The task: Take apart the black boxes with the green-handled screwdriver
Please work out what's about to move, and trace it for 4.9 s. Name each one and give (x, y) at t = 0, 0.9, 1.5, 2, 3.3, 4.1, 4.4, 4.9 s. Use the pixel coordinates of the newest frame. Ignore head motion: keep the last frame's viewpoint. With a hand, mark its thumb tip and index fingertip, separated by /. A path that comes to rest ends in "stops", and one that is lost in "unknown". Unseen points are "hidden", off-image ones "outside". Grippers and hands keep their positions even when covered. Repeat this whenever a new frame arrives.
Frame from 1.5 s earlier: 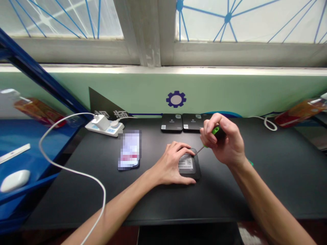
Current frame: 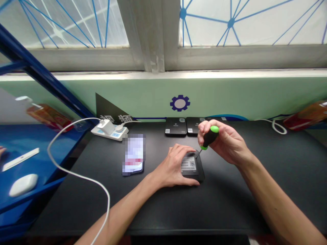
green and black screwdriver: (207, 142) (207, 148) (210, 142) (210, 143) (209, 144) (211, 148) stops
left hand: (201, 188)/(198, 154) (198, 177)/(195, 153) (198, 177)/(195, 155) (199, 178)/(196, 156) (198, 179)/(197, 159) (199, 179)/(198, 157) (199, 179)/(199, 160) (199, 179)/(199, 161)
right hand: (219, 129)/(206, 134) (218, 133)/(208, 135) (222, 130)/(204, 128) (216, 135)/(209, 131) (225, 132)/(207, 135) (220, 139)/(207, 136) (220, 132)/(207, 137) (234, 127)/(206, 137)

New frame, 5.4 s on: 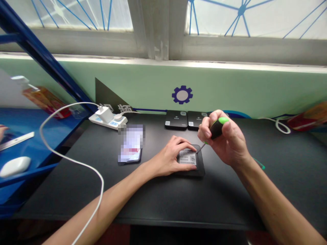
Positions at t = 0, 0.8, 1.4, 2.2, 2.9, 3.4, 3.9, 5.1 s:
green and black screwdriver: (212, 135) (212, 130) (218, 131) (214, 133) (215, 135) (212, 133) stops
right hand: (231, 119)/(213, 123) (235, 109)/(207, 122) (263, 106)/(220, 126) (238, 113)/(215, 128) (249, 107)/(216, 124) (232, 116)/(217, 119) (226, 113)/(208, 120) (234, 116)/(211, 119)

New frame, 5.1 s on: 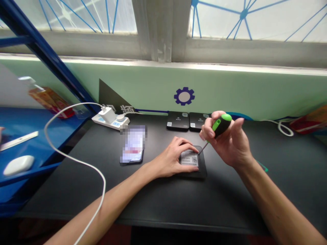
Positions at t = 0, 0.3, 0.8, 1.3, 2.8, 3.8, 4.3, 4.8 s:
green and black screwdriver: (215, 133) (215, 132) (223, 130) (226, 128) (222, 130) (223, 131) (227, 130) (227, 129)
black box with white label: (192, 161) (191, 162) (190, 162) (189, 161) (189, 161) (189, 161) (190, 161) (200, 168)
tiny silver screw: hidden hidden (197, 153) hidden hidden hidden hidden (172, 140)
left hand: (198, 172)/(200, 155) (198, 172)/(200, 155) (196, 160)/(197, 156) (179, 135)/(179, 134) (172, 136)/(174, 132) (173, 138)/(174, 139) (201, 175)/(189, 146) (203, 195)/(204, 148)
right hand: (237, 117)/(213, 120) (236, 110)/(209, 124) (254, 103)/(227, 119) (251, 102)/(235, 113) (241, 104)/(230, 118) (242, 103)/(230, 119) (245, 105)/(239, 116) (263, 102)/(229, 124)

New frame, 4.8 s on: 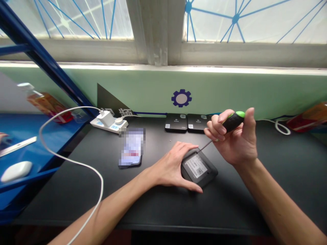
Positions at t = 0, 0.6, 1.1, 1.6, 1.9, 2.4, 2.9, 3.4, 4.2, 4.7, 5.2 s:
green and black screwdriver: (222, 130) (214, 133) (209, 135) (209, 135) stops
left hand: (202, 197)/(202, 149) (200, 203)/(205, 150) (196, 206)/(206, 151) (193, 203)/(204, 149) (192, 203)/(204, 154) (191, 205)/(202, 157) (191, 206)/(202, 156) (191, 204)/(202, 157) (190, 203)/(202, 155) (199, 183)/(200, 151) (192, 158)/(193, 150)
right hand: (254, 102)/(224, 124) (236, 112)/(216, 117) (224, 120)/(214, 122) (224, 119)/(214, 123) (235, 117)/(214, 124) (230, 120)/(216, 121) (225, 120)/(217, 121) (224, 120)/(215, 124) (227, 118)/(212, 125) (229, 116)/(208, 123) (225, 127)/(213, 122)

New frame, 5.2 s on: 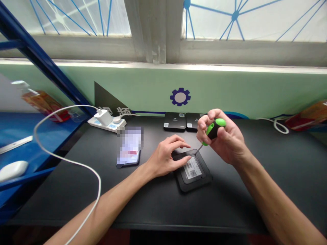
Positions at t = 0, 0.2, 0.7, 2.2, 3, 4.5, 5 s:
green and black screwdriver: (210, 135) (210, 134) (209, 134) (233, 126) (235, 128) (206, 133) (205, 132)
black box with white label: (192, 169) (193, 169) (193, 170) (196, 177) (189, 155) (191, 170) (191, 171)
left hand: (191, 158)/(191, 149) (192, 158)/(192, 150) (192, 161)/(192, 154) (197, 201)/(206, 151) (188, 169)/(198, 138) (202, 183)/(195, 152) (202, 183)/(195, 156)
right hand: (223, 126)/(211, 121) (230, 112)/(206, 127) (225, 115)/(203, 121) (267, 97)/(249, 107) (259, 99)/(257, 104) (221, 120)/(210, 120) (221, 116)/(207, 118)

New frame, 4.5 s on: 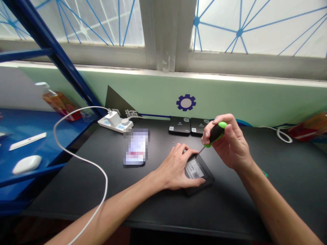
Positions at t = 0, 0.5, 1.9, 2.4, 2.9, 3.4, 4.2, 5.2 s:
left hand: (206, 186)/(200, 155) (206, 185)/(199, 159) (207, 186)/(197, 160) (206, 186)/(196, 160) (207, 186)/(196, 160) (207, 186)/(197, 160) (206, 185)/(197, 158) (190, 151)/(188, 147)
right hand: (228, 126)/(217, 125) (228, 122)/(214, 123) (221, 127)/(215, 127) (220, 128)/(215, 128) (223, 126)/(213, 129) (223, 123)/(211, 131) (221, 127)/(210, 127) (227, 125)/(210, 125)

